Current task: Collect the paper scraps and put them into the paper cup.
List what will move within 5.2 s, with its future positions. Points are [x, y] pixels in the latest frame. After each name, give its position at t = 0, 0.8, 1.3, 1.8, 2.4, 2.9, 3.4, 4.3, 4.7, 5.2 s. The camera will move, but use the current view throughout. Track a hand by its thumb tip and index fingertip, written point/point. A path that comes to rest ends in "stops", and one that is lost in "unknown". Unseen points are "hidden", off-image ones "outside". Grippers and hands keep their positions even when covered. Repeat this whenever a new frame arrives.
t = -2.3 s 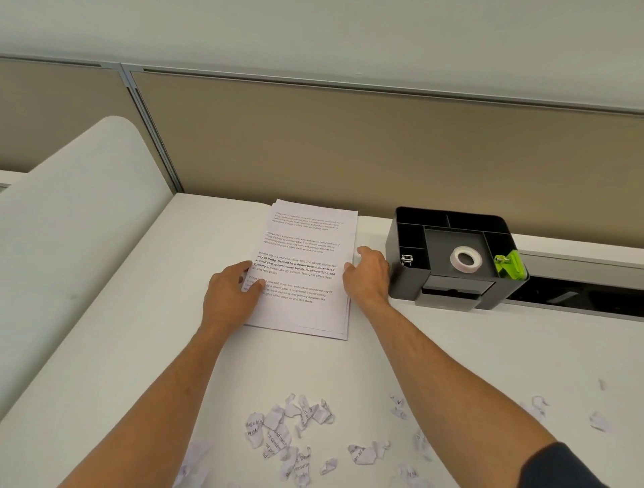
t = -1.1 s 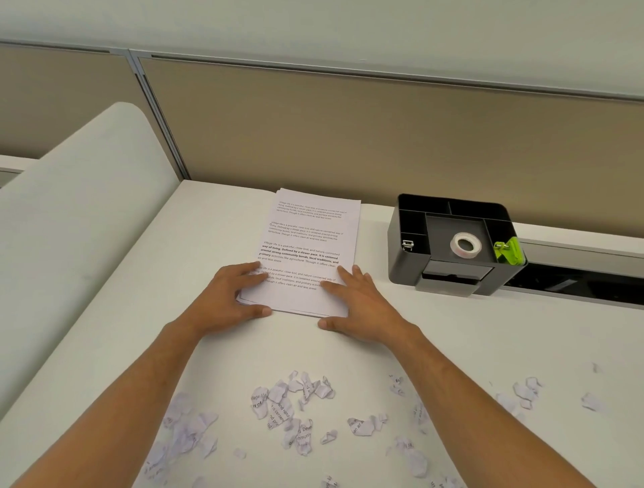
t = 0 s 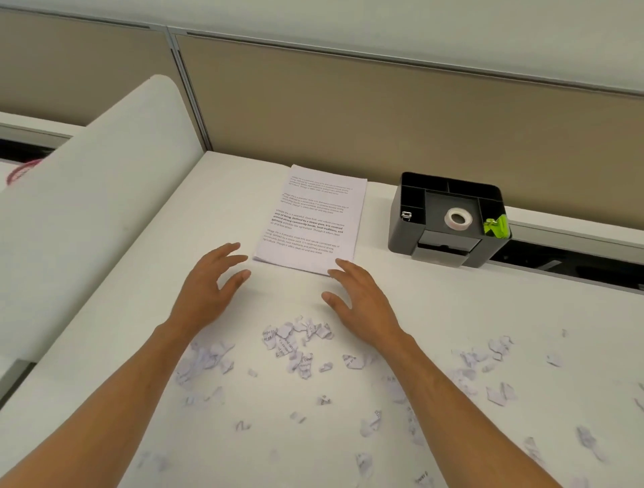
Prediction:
bunch of torn paper scraps: [295, 342] [283, 350] [283, 386] [287, 387] [305, 394] [310, 413] [325, 434] [330, 437] [459, 443] outside
small wad of paper scraps: [204, 360] [233, 387] [254, 407] [254, 395] [277, 409] [295, 429] [302, 457] [312, 446] [391, 445] [643, 470]
left hand: [245, 273]/[246, 258] [254, 365]/[251, 331] [250, 386]/[253, 353] [237, 404]/[217, 368] [293, 432]/[275, 367] outside/[303, 372] outside/[306, 410] [300, 447]/[309, 448] [401, 462]/[404, 453] outside
right hand: [326, 291]/[330, 268] [286, 380]/[295, 322] [304, 398]/[307, 347] [326, 422]/[324, 362] [331, 415]/[340, 354] [309, 459]/[310, 369] outside/[351, 396] [354, 455]/[347, 456] [453, 464]/[455, 466] outside

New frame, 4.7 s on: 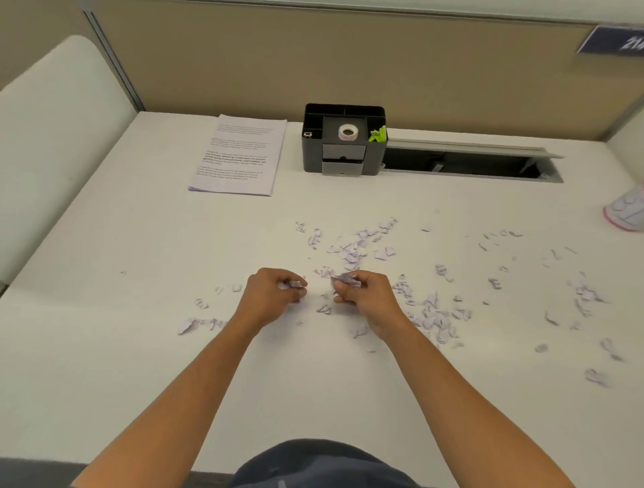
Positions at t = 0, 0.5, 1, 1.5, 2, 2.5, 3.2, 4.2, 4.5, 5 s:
bunch of torn paper scraps: [346, 281] [525, 280] outside outside outside outside outside hidden hidden hidden
small wad of paper scraps: [294, 284] [456, 267] [599, 222] outside hidden hidden hidden hidden hidden hidden
bunch of torn paper scraps: [586, 297] [586, 297] [586, 297] [586, 297] [586, 297] [586, 297] [586, 297] [577, 303] [555, 294] [572, 313]
left hand: [300, 292]/[303, 287] [467, 277]/[466, 271] [612, 232]/[611, 227] outside outside [579, 242]/[569, 235] [588, 246]/[573, 235] [546, 255]/[532, 239] [552, 290]/[550, 278] [542, 334]/[516, 288]
right hand: [333, 284]/[334, 285] [509, 280]/[516, 281] [632, 264]/[629, 262] outside outside outside outside [573, 269]/[564, 249] [584, 305]/[558, 283] [619, 354]/[615, 327]

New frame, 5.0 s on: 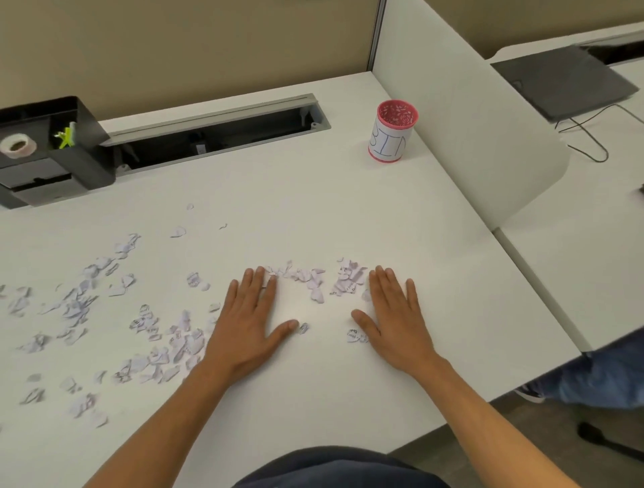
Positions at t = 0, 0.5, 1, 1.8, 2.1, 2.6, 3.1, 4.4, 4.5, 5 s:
bunch of torn paper scraps: [327, 278] [321, 277] [322, 308] [317, 310] [317, 314] [330, 311] [375, 235] hidden hidden hidden
small wad of paper scraps: hidden hidden hidden hidden [309, 314] [308, 307] [322, 233] hidden hidden hidden
left hand: [292, 316]/[270, 272] [324, 293]/[310, 250] [295, 332]/[268, 279] [314, 326]/[319, 288] [312, 317]/[311, 317] [307, 308]/[311, 311] [333, 237]/[330, 233] [377, 110]/[401, 80] [370, 108]/[389, 80] [357, 126]/[366, 112]
right hand: [359, 310]/[374, 273] [331, 271]/[332, 249] [349, 324]/[362, 278] [320, 329]/[317, 293] [322, 313]/[320, 309] [337, 305]/[333, 310] [368, 237]/[371, 235] [424, 101]/[408, 87] [426, 101]/[412, 87] [415, 141]/[417, 129]

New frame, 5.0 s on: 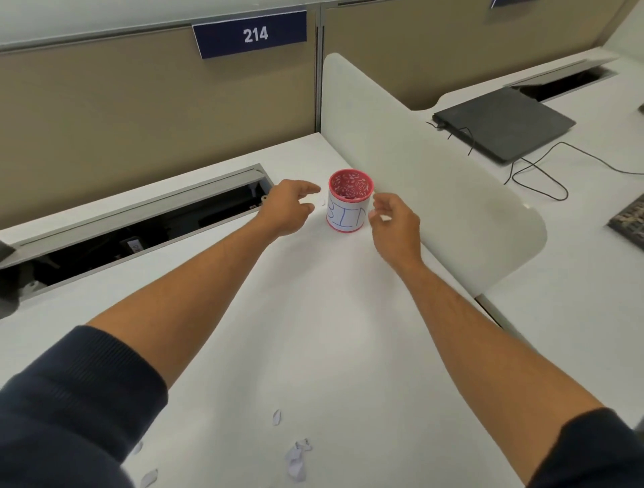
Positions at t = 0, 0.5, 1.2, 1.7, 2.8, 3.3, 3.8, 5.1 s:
left hand: [308, 205]/[316, 188] [319, 210]/[322, 208] [310, 205]/[312, 199] [328, 172]/[339, 162] outside/[102, 476] outside outside outside
right hand: [374, 215]/[373, 201] [355, 250]/[365, 236] [356, 254]/[363, 243] [357, 253]/[364, 242] outside/[252, 420] outside/[155, 460] [106, 411]/[133, 360] [126, 434]/[134, 391]

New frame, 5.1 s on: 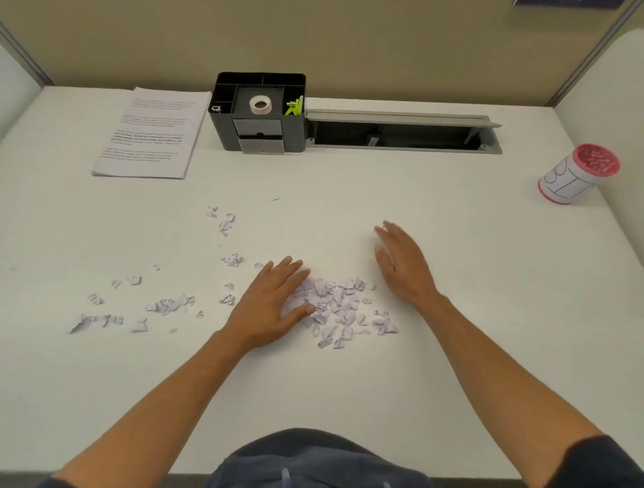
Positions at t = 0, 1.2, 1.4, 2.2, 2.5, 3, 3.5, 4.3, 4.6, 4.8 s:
large bunch of paper scraps: [334, 307] [339, 313] [336, 310] [345, 307] [382, 291] [482, 284] [542, 269] [559, 263] [570, 254] [591, 235]
crumpled wad of paper scraps: hidden hidden [323, 310] [327, 306] [331, 285] [432, 252] [561, 186] [609, 166] [593, 164] [593, 164]
left hand: [312, 304]/[306, 267] [334, 353]/[323, 278] [332, 337]/[331, 292] [325, 305]/[323, 310] [331, 286]/[334, 290] [439, 256]/[437, 259] [571, 190]/[559, 189] [607, 163]/[605, 160] [607, 152]/[618, 142] [575, 141]/[577, 140]
right hand: [380, 247]/[379, 229] [337, 346]/[367, 290] [330, 332]/[346, 290] [351, 303]/[347, 304] [373, 294]/[373, 289] [477, 277]/[473, 273] [539, 260]/[535, 257] [563, 254]/[554, 251] [571, 245]/[564, 241] [589, 226]/[584, 221]

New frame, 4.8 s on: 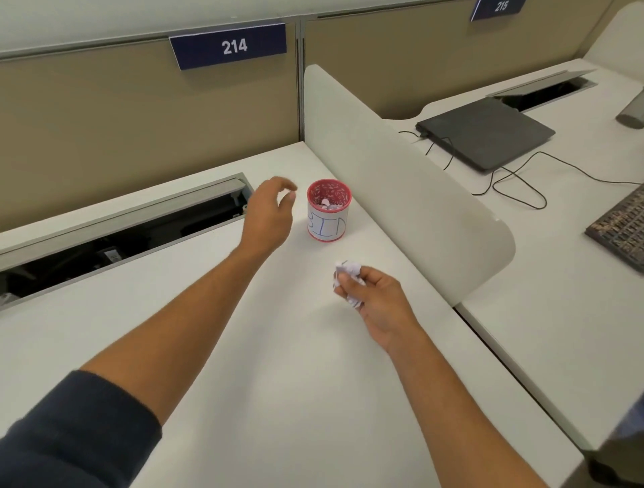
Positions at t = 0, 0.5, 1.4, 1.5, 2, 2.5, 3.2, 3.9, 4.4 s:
large bunch of paper scraps: [349, 281] [352, 189] [327, 199] [325, 199] [325, 199] [325, 199] hidden hidden hidden
left hand: [290, 192]/[295, 188] [280, 288]/[269, 262] [280, 287]/[270, 263] [280, 287]/[270, 263] [255, 300]/[256, 280] [68, 483]/[59, 438] outside outside outside
right hand: [339, 278]/[336, 270] [338, 190]/[342, 189] [326, 196]/[316, 186] [334, 180]/[321, 177] [313, 240]/[310, 230] [127, 462]/[149, 411] outside outside outside

